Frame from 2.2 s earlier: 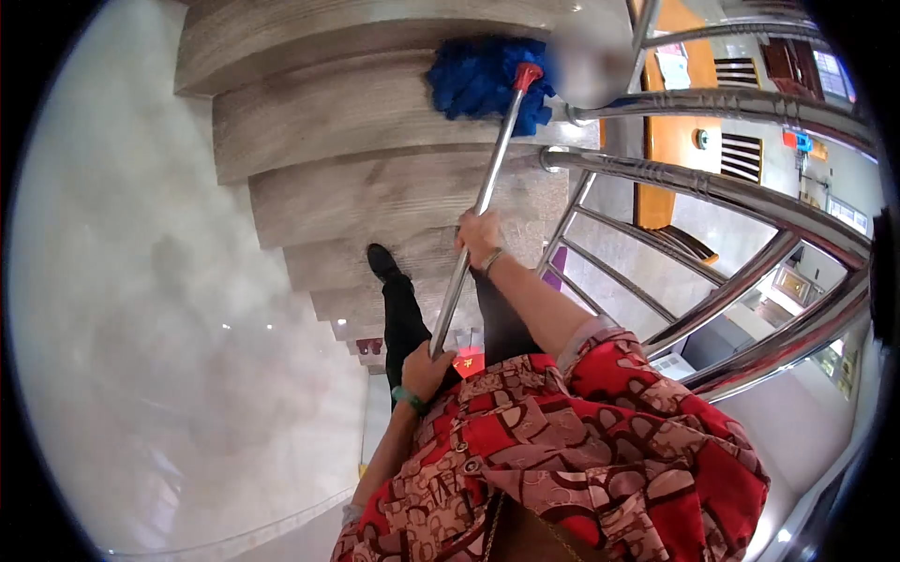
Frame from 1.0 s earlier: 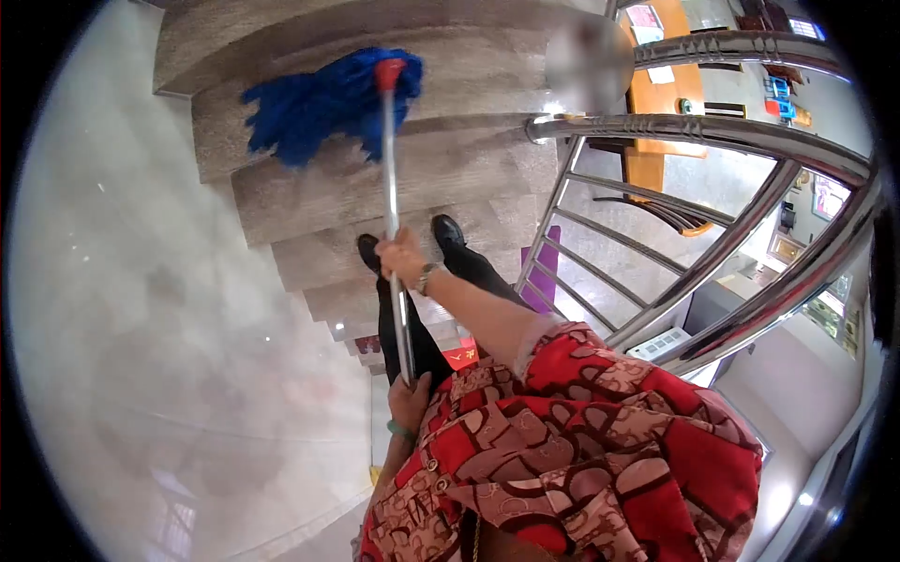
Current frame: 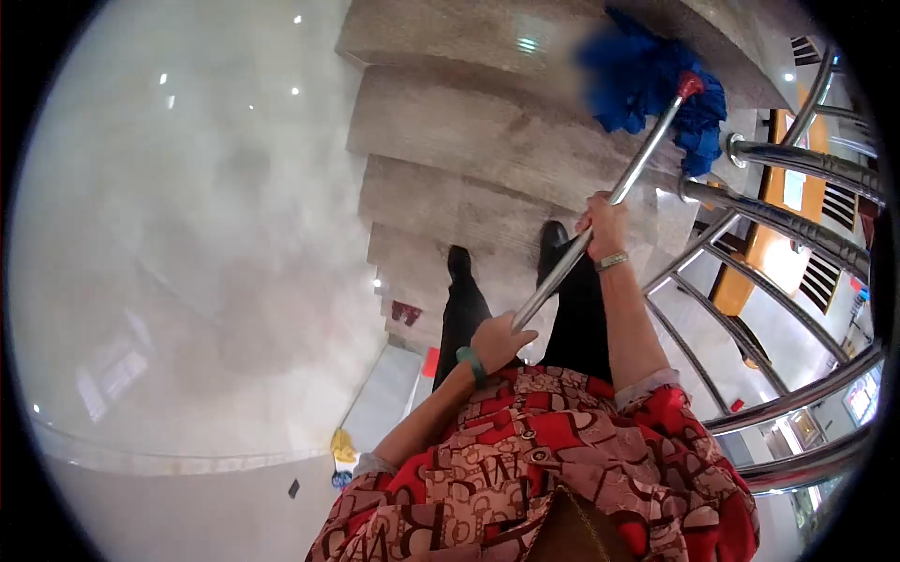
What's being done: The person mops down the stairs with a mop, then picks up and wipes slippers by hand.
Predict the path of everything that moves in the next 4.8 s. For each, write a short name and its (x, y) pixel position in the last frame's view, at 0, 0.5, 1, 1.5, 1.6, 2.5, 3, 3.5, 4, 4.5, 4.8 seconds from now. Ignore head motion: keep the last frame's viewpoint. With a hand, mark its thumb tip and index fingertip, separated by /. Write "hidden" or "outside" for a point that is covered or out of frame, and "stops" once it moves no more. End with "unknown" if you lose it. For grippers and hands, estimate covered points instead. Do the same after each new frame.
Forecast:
blue mop with metal handle: (688, 86) (461, 34) (538, 13) (704, 93) (733, 122) (652, 141) (468, 58) (563, 83) (692, 170) (658, 130) (579, 70)
left hand: (532, 334)/(511, 332) (481, 367)/(470, 365) (501, 310)/(485, 315) (583, 336)/(560, 337) (600, 332)/(578, 329) (515, 374)/(500, 369) (470, 354)/(458, 364) (501, 357)/(486, 362) (540, 368)/(522, 357) (498, 381)/(483, 373) (493, 363)/(481, 359)
right hand: (589, 198)/(592, 200) (442, 226)/(450, 219) (488, 158)/(490, 164) (617, 200)/(620, 204) (647, 205)/(648, 211) (541, 271)/(553, 268) (445, 224)/(453, 219) (510, 220)/(507, 228) (602, 257)/(604, 260) (554, 252)/(556, 252) (505, 227)/(509, 228)

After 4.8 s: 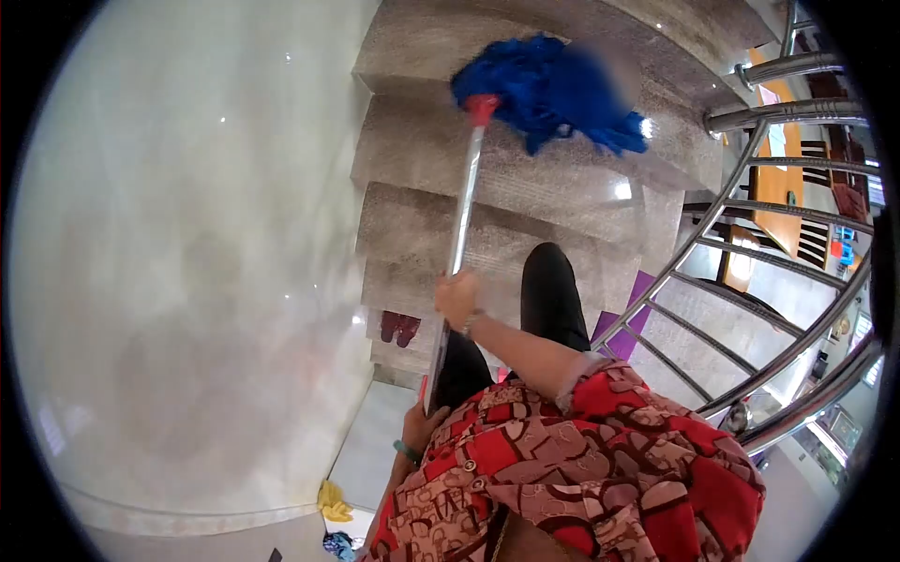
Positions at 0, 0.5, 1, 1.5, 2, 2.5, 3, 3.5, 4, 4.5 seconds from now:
blue mop with metal handle: (481, 110) (413, 107) (536, 117) (633, 176) (552, 194) (376, 150) (566, 131) (599, 162) (574, 130) (390, 109)
left hand: (449, 409)/(438, 407) (438, 398)/(426, 406) (472, 388)/(455, 391) (509, 358)/(494, 355) (438, 435)/(428, 430) (424, 421)/(418, 432) (501, 380)/(489, 378) (516, 373)/(499, 370) (487, 390)/(473, 386) (432, 422)/(422, 429)
right hand: (438, 276)/(442, 277) (398, 265)/(405, 265) (476, 252)/(481, 254) (559, 259)/(560, 261) (469, 319)/(473, 317) (370, 298)/(375, 298) (521, 243)/(518, 245) (557, 247)/(559, 250) (523, 251)/(523, 257) (387, 286)/(388, 283)

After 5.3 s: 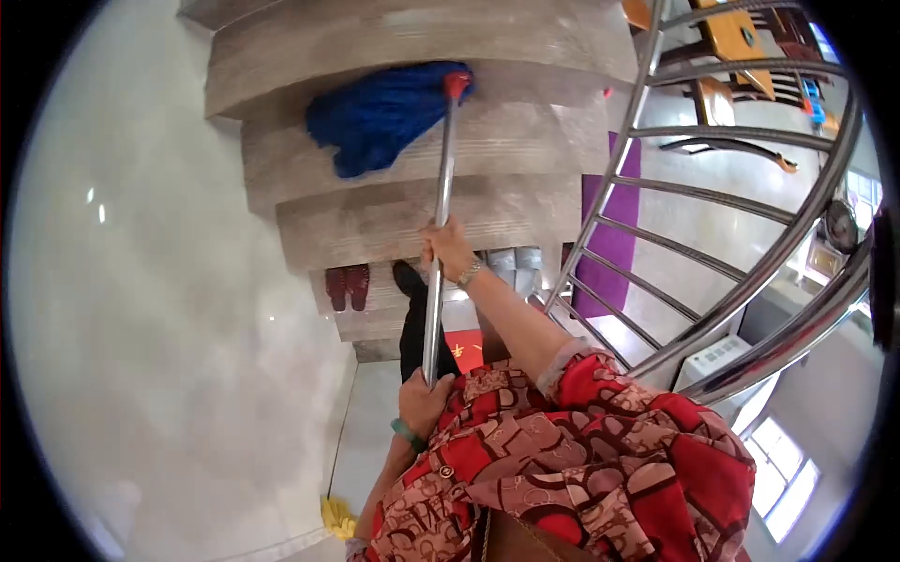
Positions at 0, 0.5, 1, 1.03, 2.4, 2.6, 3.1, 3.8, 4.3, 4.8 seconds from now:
blue mop with metal handle: (456, 86) (625, 117) (504, 175) (488, 177) (496, 123) (458, 129) (302, 135) (418, 154) (525, 107) (582, 98)
left hand: (450, 374)/(434, 379) (543, 314)/(525, 316) (434, 422)/(424, 414) (428, 427)/(419, 420) (445, 371)/(434, 368) (428, 388)/(415, 389) (402, 379)/(398, 389) (439, 395)/(430, 396) (465, 378)/(450, 375) (502, 342)/(485, 346)
right hand: (423, 229)/(430, 226) (563, 199)/(565, 204) (445, 302)/(448, 303) (434, 308)/(437, 308) (464, 240)/(465, 242) (438, 255)/(441, 255) (333, 264)/(337, 263) (418, 276)/(423, 274) (470, 236)/(476, 232) (507, 200)/(509, 202)

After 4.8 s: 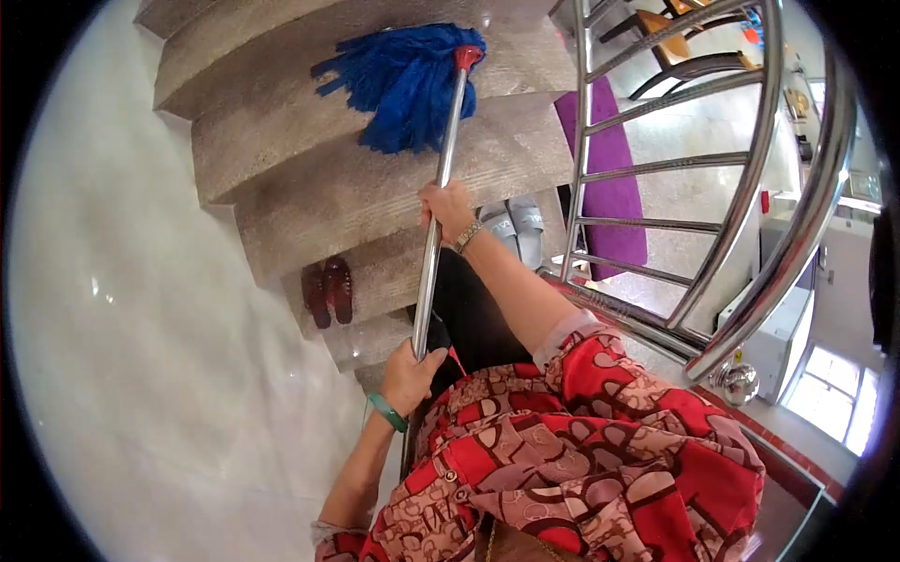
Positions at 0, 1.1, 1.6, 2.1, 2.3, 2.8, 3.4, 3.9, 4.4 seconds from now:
blue mop with metal handle: (465, 58) (472, 158) (487, 143) (511, 160) (522, 119) (353, 154) (334, 186) (516, 149) (459, 205)
left hand: (446, 350)/(430, 358) (432, 457)/(421, 454) (463, 409)/(455, 414) (465, 400)/(450, 405) (481, 368)/(467, 375) (427, 431)/(419, 434) (420, 436)/(410, 445) (479, 380)/(461, 381) (424, 444)/(411, 443)
right hand: (425, 193)/(428, 195) (426, 312)/(432, 308) (445, 272)/(450, 278) (467, 269)/(470, 274) (488, 227)/(490, 235) (362, 289)/(368, 286) (347, 315)/(351, 316) (481, 250)/(487, 257) (436, 317)/(437, 321)

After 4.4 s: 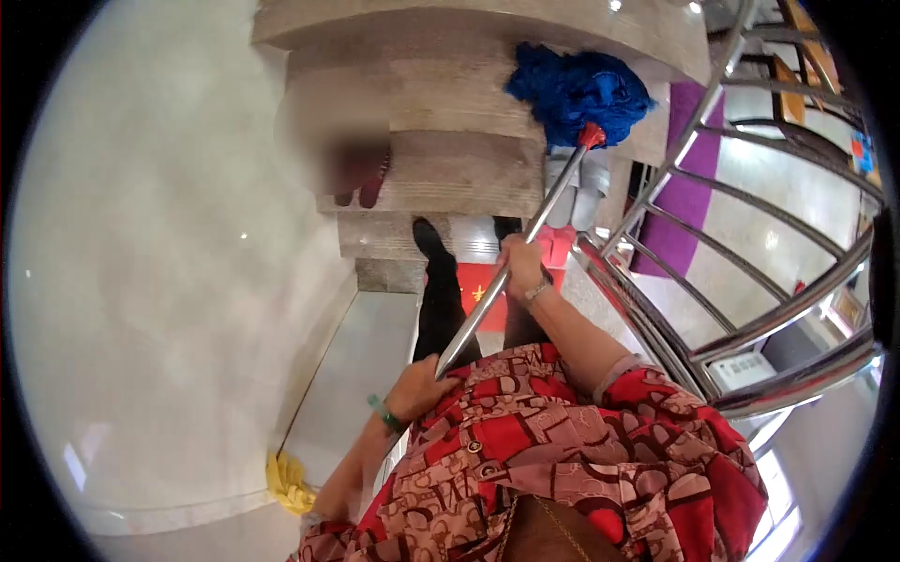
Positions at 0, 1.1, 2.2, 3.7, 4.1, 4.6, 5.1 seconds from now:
blue mop with metal handle: (591, 138) (357, 189) (424, 140) (436, 185) (407, 189) (408, 211) (410, 202)
left hand: (457, 382)/(439, 376) (441, 410)/(432, 408) (463, 382)/(454, 378) (459, 458)/(451, 456) (469, 437)/(463, 443) (452, 463)/(459, 456) (468, 467)/(468, 467)
right hand: (508, 241)/(507, 246) (398, 279)/(405, 281) (449, 237)/(454, 241) (431, 341)/(434, 340) (427, 320)/(430, 322) (422, 352)/(426, 349) (352, 260)/(356, 254)

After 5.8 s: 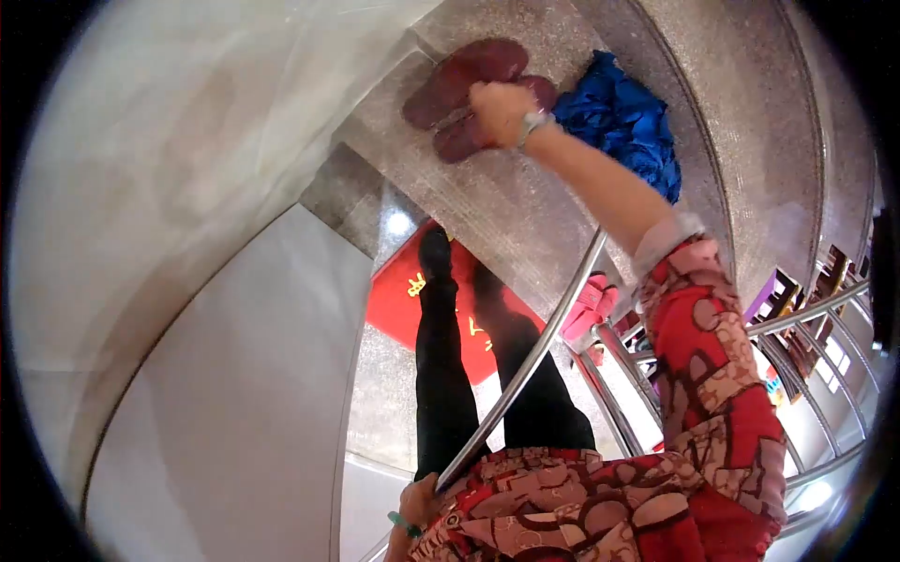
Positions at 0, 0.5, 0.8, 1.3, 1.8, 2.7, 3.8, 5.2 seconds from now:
blue mop with metal handle: (619, 197) (622, 196) (622, 193) outside (703, 144) outside (532, 20) (679, 262)
pair of dark red slippers: (471, 96) (452, 147) (463, 153) stops
left hand: (454, 492)/(435, 488) (463, 484)/(438, 485) (462, 493)/(446, 490) (473, 406)/(455, 403) (526, 453)/(505, 441) (509, 382)/(493, 383) (476, 432)/(461, 441) (501, 464)/(487, 460)
right hand: (481, 110)/(484, 103) (458, 175)/(445, 142) (583, 305)/(596, 296) (460, 157)/(470, 177) (595, 287)/(597, 291) (516, 135)/(526, 151) (449, 222)/(455, 214) (473, 208)/(470, 181)

